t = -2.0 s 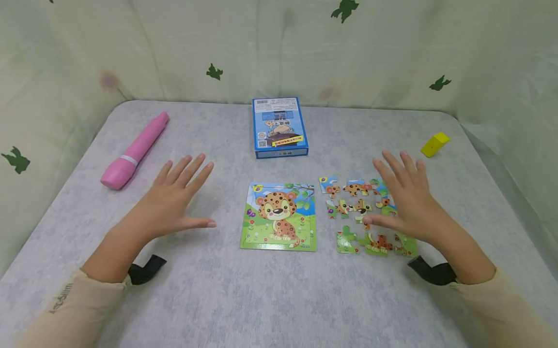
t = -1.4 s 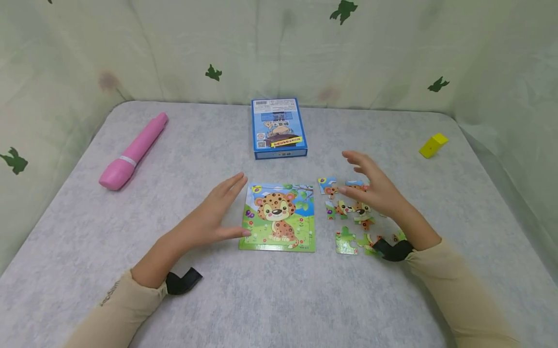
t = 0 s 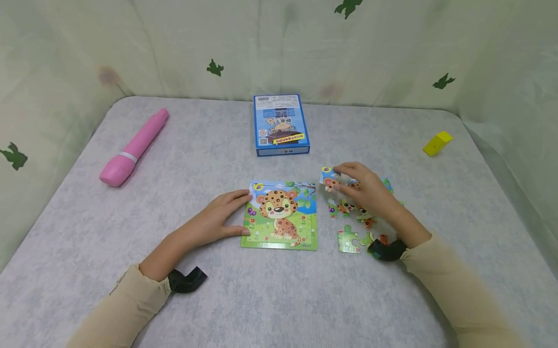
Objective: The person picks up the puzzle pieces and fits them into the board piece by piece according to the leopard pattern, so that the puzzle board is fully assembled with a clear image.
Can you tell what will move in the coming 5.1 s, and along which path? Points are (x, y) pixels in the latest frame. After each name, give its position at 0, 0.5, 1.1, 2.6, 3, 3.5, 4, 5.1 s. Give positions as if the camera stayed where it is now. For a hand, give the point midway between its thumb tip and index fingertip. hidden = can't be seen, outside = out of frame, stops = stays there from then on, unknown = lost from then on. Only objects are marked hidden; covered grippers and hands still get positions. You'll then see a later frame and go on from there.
puzzle piece with yellow logo and ear: (330, 179) (287, 184) (269, 199) (264, 192) stops
puzzle piece with leopard forehead: (359, 186) (359, 186) (359, 186) (359, 186) (359, 186) (359, 186) (356, 187) (319, 177)
right hand: (325, 178) (284, 185) (264, 196) (296, 175) (349, 167) (356, 176) (354, 185) (318, 183)

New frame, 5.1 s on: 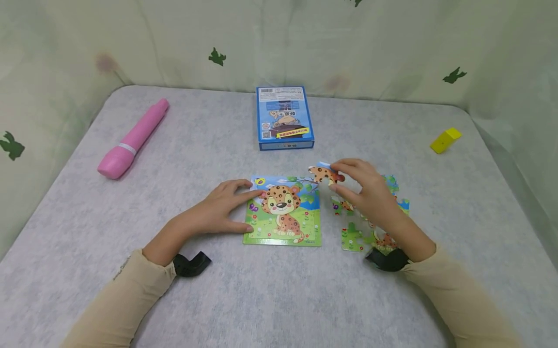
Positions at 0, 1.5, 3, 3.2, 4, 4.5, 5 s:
puzzle piece with leopard forehead: (325, 174) (281, 190) stops
puzzle piece with sky and leaves: (391, 183) (391, 183) (391, 183) (391, 183) (393, 175) (365, 170) (308, 196)
right hand: (323, 180) (275, 193) (384, 174) (384, 177) (388, 174) (363, 174) (305, 194)

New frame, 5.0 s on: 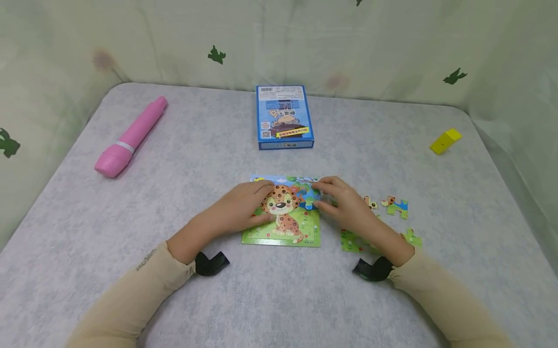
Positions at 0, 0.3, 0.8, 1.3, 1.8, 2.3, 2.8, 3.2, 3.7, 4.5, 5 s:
puzzle piece with leopard eye and butterfly: (345, 204) (345, 204) (345, 204) (345, 204) (345, 204) (344, 205) (340, 202) (308, 198) (270, 208) (265, 207) (265, 207)
left hand: (269, 201) (280, 208) (285, 209) (266, 201) (241, 207) unknown
right hand: (304, 194) (298, 192) (295, 193) (315, 188) (336, 198) (337, 205) (335, 204) (303, 201) (264, 208) (257, 207) (263, 206)

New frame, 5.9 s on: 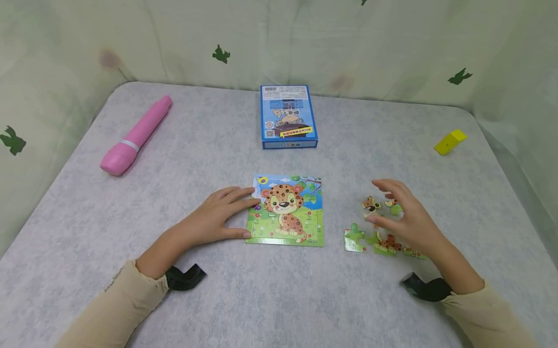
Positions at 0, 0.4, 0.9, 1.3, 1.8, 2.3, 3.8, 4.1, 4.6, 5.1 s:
puzzle piece with leopard nose: (372, 208) (372, 208) (371, 210) (367, 207) (321, 202) (287, 209) stops
right hand: (363, 202) (366, 207) (366, 211) (362, 208) (317, 202) (284, 206) (327, 196) (372, 195) (386, 197) (386, 205)

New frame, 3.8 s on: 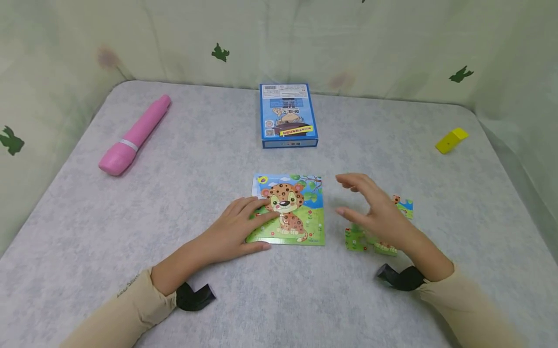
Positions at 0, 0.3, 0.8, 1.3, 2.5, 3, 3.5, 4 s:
blue-green puzzle piece with leopard cheek: (404, 205) (404, 205) (404, 205) (401, 205) (339, 202) (306, 207) stops
right hand: (328, 195) (373, 194) (386, 196) (387, 203) (325, 202) (293, 208) (292, 207) (297, 208)

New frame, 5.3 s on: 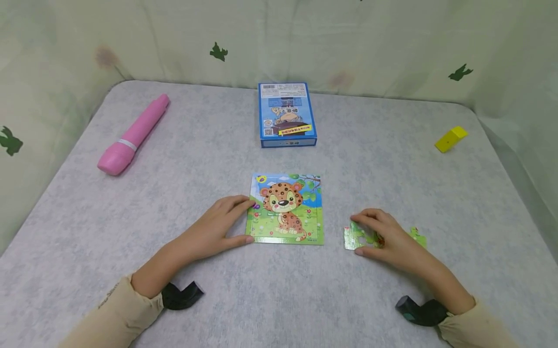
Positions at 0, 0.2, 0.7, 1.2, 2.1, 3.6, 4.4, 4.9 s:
green grass corner puzzle piece: (354, 237) (354, 237) (350, 232) (295, 224) (265, 227) stops
right hand: (345, 234) (345, 236) (344, 230) (290, 222) (257, 223) (366, 221) (374, 235) (371, 238)

